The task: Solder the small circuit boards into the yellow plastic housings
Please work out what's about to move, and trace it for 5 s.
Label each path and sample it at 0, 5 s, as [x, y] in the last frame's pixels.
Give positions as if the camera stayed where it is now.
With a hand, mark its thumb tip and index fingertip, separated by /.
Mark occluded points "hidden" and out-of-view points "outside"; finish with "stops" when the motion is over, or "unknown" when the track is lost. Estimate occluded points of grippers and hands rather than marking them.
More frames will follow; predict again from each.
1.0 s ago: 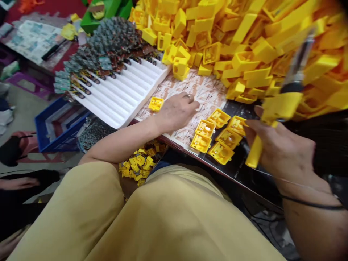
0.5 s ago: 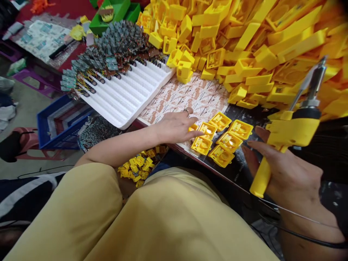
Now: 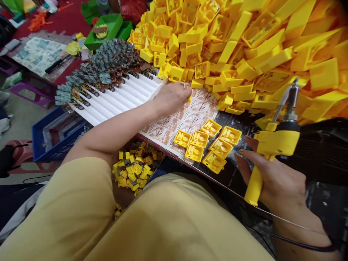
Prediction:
left hand: [183, 100]/[184, 98] [104, 71]/[103, 74]

